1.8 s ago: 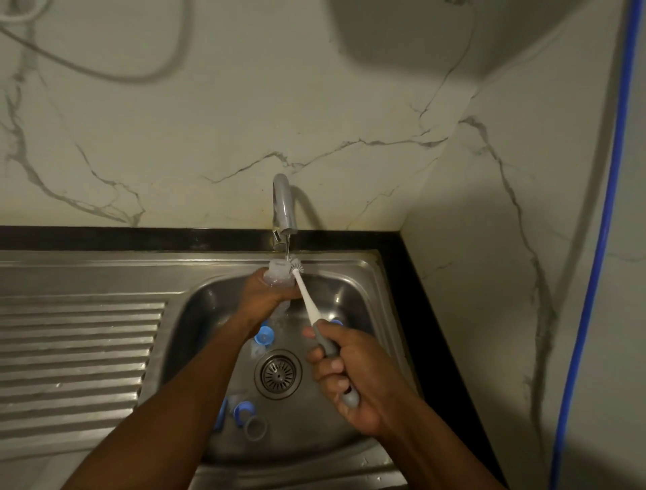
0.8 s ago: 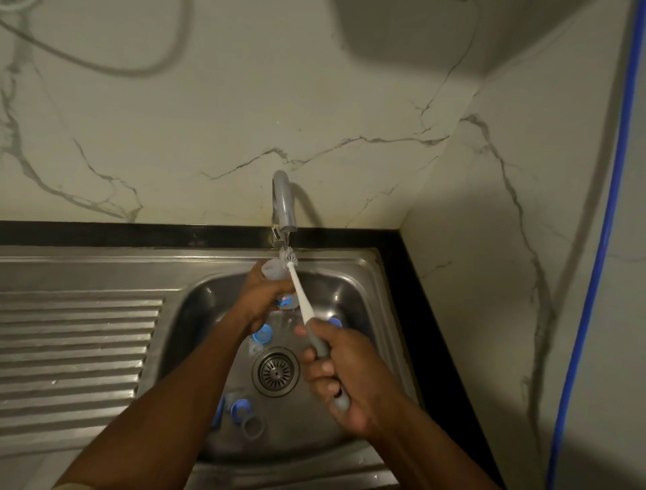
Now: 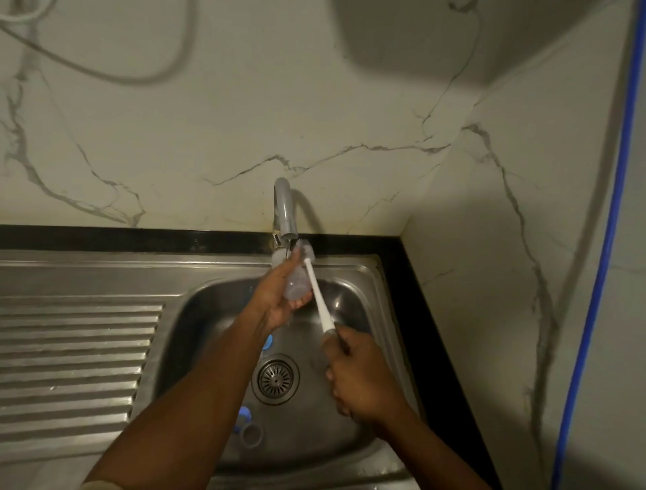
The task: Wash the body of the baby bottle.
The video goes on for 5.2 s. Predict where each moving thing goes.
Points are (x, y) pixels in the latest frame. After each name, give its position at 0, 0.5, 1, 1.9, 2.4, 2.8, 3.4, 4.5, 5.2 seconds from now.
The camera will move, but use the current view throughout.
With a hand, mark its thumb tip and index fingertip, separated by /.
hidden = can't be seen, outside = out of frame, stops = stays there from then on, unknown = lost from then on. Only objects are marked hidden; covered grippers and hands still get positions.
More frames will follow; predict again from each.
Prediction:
clear baby bottle body: (293, 278) (270, 274) (294, 271) (286, 275) (280, 268) (285, 261) (285, 269) (285, 261) (281, 293)
white and grey bottle brush: (327, 323) (313, 347) (329, 330) (305, 345) (320, 355) (328, 358) (342, 349) (442, 360) (438, 350)
left hand: (296, 253)/(304, 258) (257, 254)/(283, 261) (280, 259)/(299, 260) (284, 255)/(295, 263) (276, 247)/(297, 259) (276, 239)/(297, 249) (279, 252)/(291, 260) (290, 246)/(297, 247) (280, 288)/(290, 278)
right hand: (329, 332)/(323, 355) (315, 355)/(309, 376) (333, 342)/(324, 363) (302, 358)/(291, 379) (319, 364)/(312, 387) (330, 373)/(325, 355) (347, 366)/(340, 360) (442, 395)/(462, 366) (269, 305)/(280, 281)

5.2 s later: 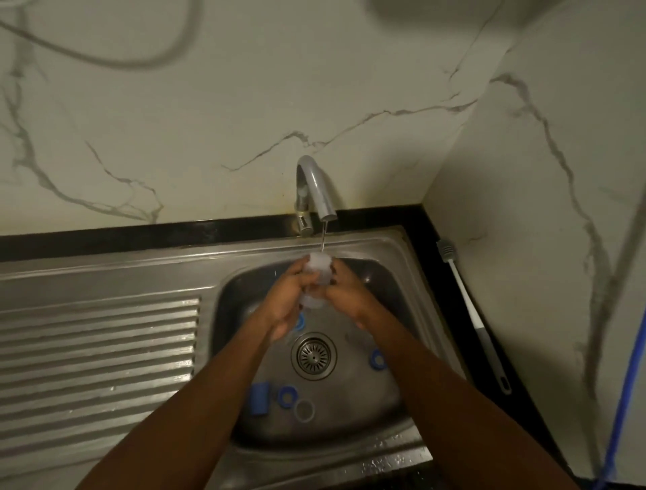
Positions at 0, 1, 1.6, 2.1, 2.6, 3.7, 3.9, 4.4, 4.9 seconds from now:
clear baby bottle body: (317, 277) (342, 296) (445, 189) (370, 270) (337, 263) (10, 263) outside outside outside
left hand: (318, 272)/(325, 260) (350, 281)/(334, 280) (507, 212)/(432, 162) (400, 275)/(381, 248) (360, 276)/(340, 245) (3, 297)/(6, 285) outside outside/(3, 314) (187, 332)/(187, 316)
right hand: (307, 290)/(313, 264) (332, 283)/(335, 300) (463, 196)/(459, 147) (365, 280)/(360, 245) (344, 264)/(335, 246) outside outside outside/(7, 243) (186, 317)/(185, 309)

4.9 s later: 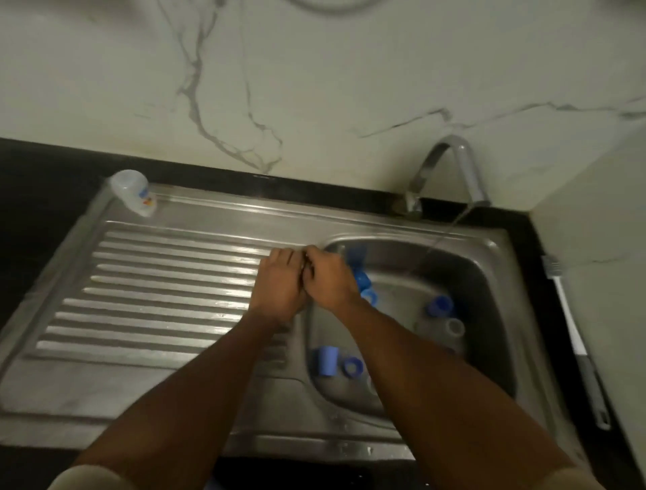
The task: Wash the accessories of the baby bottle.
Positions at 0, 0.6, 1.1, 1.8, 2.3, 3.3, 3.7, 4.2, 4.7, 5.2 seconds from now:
white and grey bottle brush: (576, 341) (576, 341) (576, 341) (576, 341) (576, 341) (589, 340) (577, 346) (517, 362) (498, 339) (502, 332)
clear bottle nipple: hidden (375, 308) (397, 294) (408, 275) (417, 270) (437, 262) (450, 257) hidden hidden hidden
left hand: (302, 282)/(300, 268) (364, 342)/(358, 329) (368, 318)/(365, 307) (384, 307)/(387, 297) (392, 305)/(394, 294) (440, 252)/(446, 256) (450, 247)/(455, 253) (442, 252)/(458, 252) (447, 243)/(445, 243) (447, 237)/(456, 236)
right hand: (305, 268)/(301, 261) (382, 308)/(374, 301) (395, 290)/(398, 290) (402, 276)/(409, 271) (416, 257)/(412, 267) (587, 308)/(579, 301) (596, 360)/(589, 363) (550, 384)/(534, 382) (522, 363)/(506, 338) (527, 354)/(513, 320)

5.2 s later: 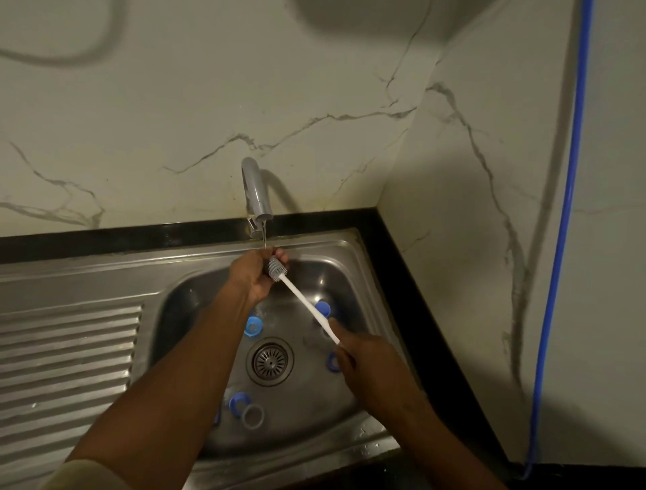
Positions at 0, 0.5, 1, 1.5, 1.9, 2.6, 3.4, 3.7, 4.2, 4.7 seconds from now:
white and grey bottle brush: (329, 329) (328, 332) (328, 347) (314, 333) (294, 342) (308, 312) (294, 315) (292, 323) (298, 339) (327, 316)
clear bottle nipple: hidden hidden hidden (270, 263) (258, 269) (279, 262) (270, 258) (271, 269) (273, 265) (276, 261)
left hand: (274, 251)/(279, 249) (272, 247)/(284, 246) (261, 260)/(266, 255) (274, 266)/(275, 262) (261, 262)/(265, 262) (278, 263)/(284, 260) (273, 259)/(273, 253) (274, 269)/(275, 263) (262, 259)/(267, 255) (279, 259)/(281, 255)
right hand: (337, 345)/(324, 316) (333, 343)/(324, 325) (331, 354)/(321, 333) (312, 341)/(301, 344) (293, 349)/(282, 355) (308, 321)/(294, 315) (294, 323)/(280, 322) (293, 327)/(279, 315) (298, 345)/(288, 324) (330, 328)/(323, 316)

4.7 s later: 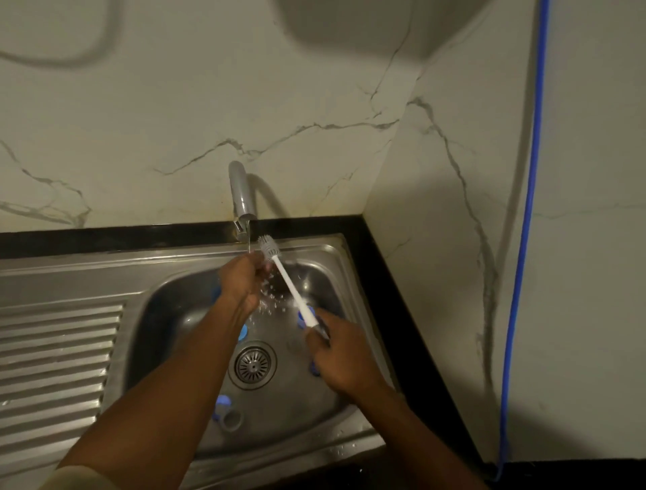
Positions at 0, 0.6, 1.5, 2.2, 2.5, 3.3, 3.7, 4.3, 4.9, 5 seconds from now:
white and grey bottle brush: (308, 315) (404, 319) stops
clear bottle nipple: (261, 263) (260, 264) (257, 277) (242, 285) (273, 247) (166, 350) outside outside stops
left hand: (264, 261)/(267, 257) (268, 269)/(265, 253) (253, 265)/(259, 276) (235, 272)/(247, 278) (235, 248)/(256, 238) (110, 397)/(105, 341) outside outside outside outside
right hand: (310, 327)/(304, 316) (413, 334)/(424, 311) (255, 291)/(258, 278) (241, 290)/(247, 292) (266, 243)/(244, 235) (165, 368)/(164, 354) outside (78, 398)/(85, 369) (216, 354)/(210, 344) (242, 352)/(240, 344)

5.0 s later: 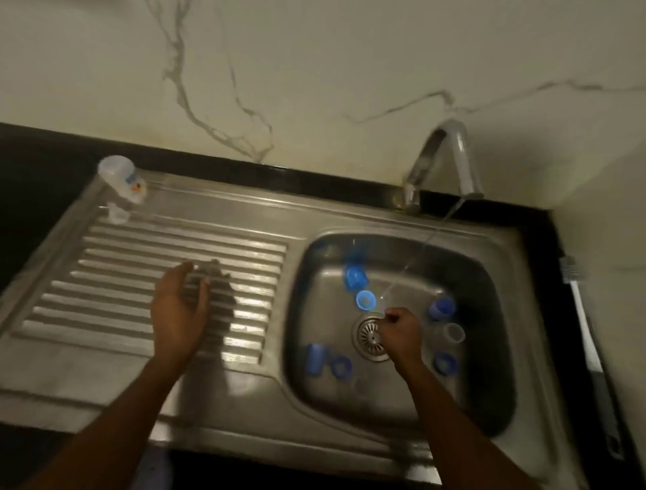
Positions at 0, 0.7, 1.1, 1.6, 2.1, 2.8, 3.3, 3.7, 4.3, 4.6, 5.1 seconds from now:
white and grey bottle brush: (593, 357) (593, 357) (593, 357) (593, 357) (594, 361) (533, 374) (500, 361) (484, 356) (502, 355) (508, 358) (515, 350)
light blue screw ring: (366, 300) (381, 293) (404, 258) (414, 243) (421, 257) (420, 248) (440, 242) (434, 256) (432, 243) (429, 249) (425, 240)
left hand: (201, 282)/(190, 269) (372, 333)/(374, 321) (395, 308)/(400, 291) (434, 255)/(422, 244) (428, 252)/(435, 254) (429, 235)/(441, 243) (441, 238)/(444, 244) (453, 236)/(441, 243) (440, 220)/(449, 236) (443, 235)/(443, 239) (442, 234)/(441, 233)
right hand: (381, 326)/(380, 317) (381, 299)/(385, 293) (407, 245)/(394, 262) (450, 257)/(431, 268) (602, 365)/(601, 362) (543, 375)/(524, 354) (507, 362)/(493, 330) (491, 363)/(477, 322) (518, 354)/(497, 311) (514, 354)/(494, 334) (517, 345)/(504, 336)

